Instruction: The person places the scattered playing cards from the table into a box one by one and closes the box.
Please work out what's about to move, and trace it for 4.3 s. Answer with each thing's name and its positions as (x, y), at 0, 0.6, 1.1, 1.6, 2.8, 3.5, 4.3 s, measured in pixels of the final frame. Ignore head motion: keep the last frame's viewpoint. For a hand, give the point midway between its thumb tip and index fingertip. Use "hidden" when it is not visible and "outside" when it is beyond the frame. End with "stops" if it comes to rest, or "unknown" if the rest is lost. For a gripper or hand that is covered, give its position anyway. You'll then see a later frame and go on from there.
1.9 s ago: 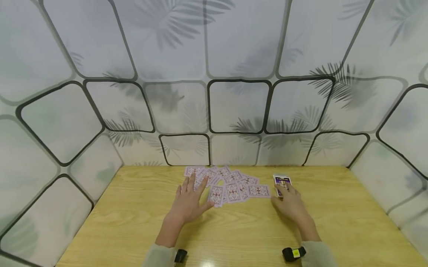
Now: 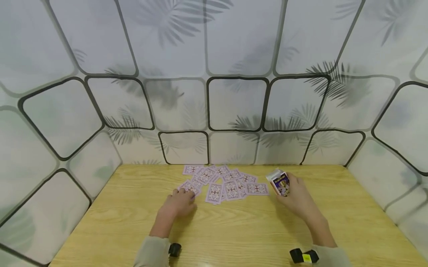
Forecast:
purple playing card box: (281, 184) (270, 193) (267, 194) (266, 196) (264, 198) (261, 196) (254, 200)
pink-backed playing card: (190, 188) (188, 197) (184, 198) (182, 202) (181, 202) (201, 178) (231, 185)
left hand: (194, 200) (187, 200) (183, 200) (180, 205) (177, 201) (194, 178) (223, 177)
right hand: (282, 184) (271, 192) (267, 194) (266, 195) (264, 197) (259, 195) (252, 198)

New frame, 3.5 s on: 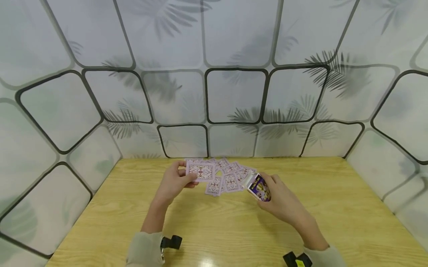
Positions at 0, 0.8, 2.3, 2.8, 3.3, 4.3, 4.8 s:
pink-backed playing card: (201, 171) (230, 177) (238, 182) (241, 184) (242, 185) hidden hidden
left hand: (194, 171) (222, 169) (231, 176) (236, 180) (240, 186) (246, 195) (247, 193)

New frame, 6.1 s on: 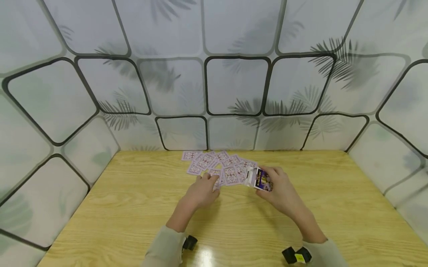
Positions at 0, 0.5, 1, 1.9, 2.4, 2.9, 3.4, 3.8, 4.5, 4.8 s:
pink-backed playing card: (215, 178) (211, 183) (205, 185) (205, 183) (211, 178) (223, 169) (231, 170) (234, 174) (235, 177) (236, 178)
left hand: (219, 183) (206, 193) (201, 192) (198, 183) (206, 175) (213, 170) (219, 172) (224, 175) stops
right hand: (259, 178) (258, 178) (257, 180) (256, 180) (256, 180) (255, 180) (254, 181) stops

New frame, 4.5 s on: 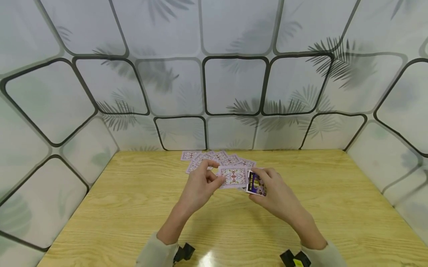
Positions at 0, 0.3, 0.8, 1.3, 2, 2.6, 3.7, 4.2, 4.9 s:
purple playing card box: (257, 183) (257, 184) (257, 184) (256, 184) (258, 182) (256, 184) (257, 184) (258, 183) (265, 179)
pink-backed playing card: (233, 177) (234, 178) (235, 180) (237, 181) (243, 182) (244, 184) hidden hidden hidden
left hand: (222, 173) (223, 172) (225, 172) (228, 173) (234, 178) (238, 180) (245, 189) (246, 195) (224, 186)
right hand: (250, 182) (250, 182) (250, 183) (249, 183) (251, 182) (249, 183) (250, 183) (251, 183) (261, 178)

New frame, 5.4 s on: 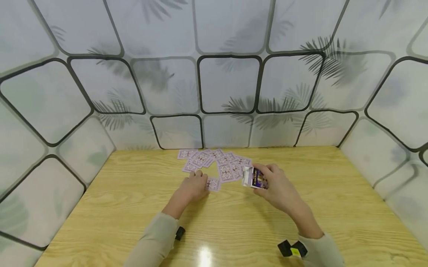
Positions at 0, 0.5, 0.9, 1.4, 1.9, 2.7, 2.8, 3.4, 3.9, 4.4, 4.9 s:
pink-backed playing card: (211, 185) (207, 194) (208, 194) (213, 190) (217, 184) (230, 175) (230, 175) stops
left hand: (206, 186) (199, 195) (201, 194) (205, 186) (209, 178) (219, 172) (219, 172) (220, 173) (220, 175) (220, 176) (223, 177)

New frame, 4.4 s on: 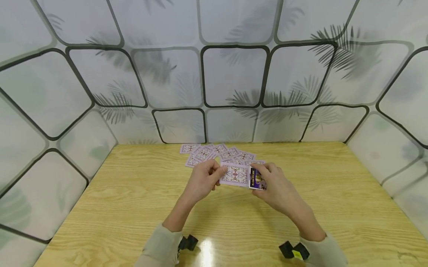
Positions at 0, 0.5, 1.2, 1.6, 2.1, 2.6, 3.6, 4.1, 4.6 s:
pink-backed playing card: (234, 174) (236, 176) (237, 176) (237, 178) (240, 179) (241, 181) hidden hidden hidden
left hand: (224, 172) (227, 173) (225, 174) (228, 175) (233, 178) (237, 179) (242, 190) (242, 191) (244, 188)

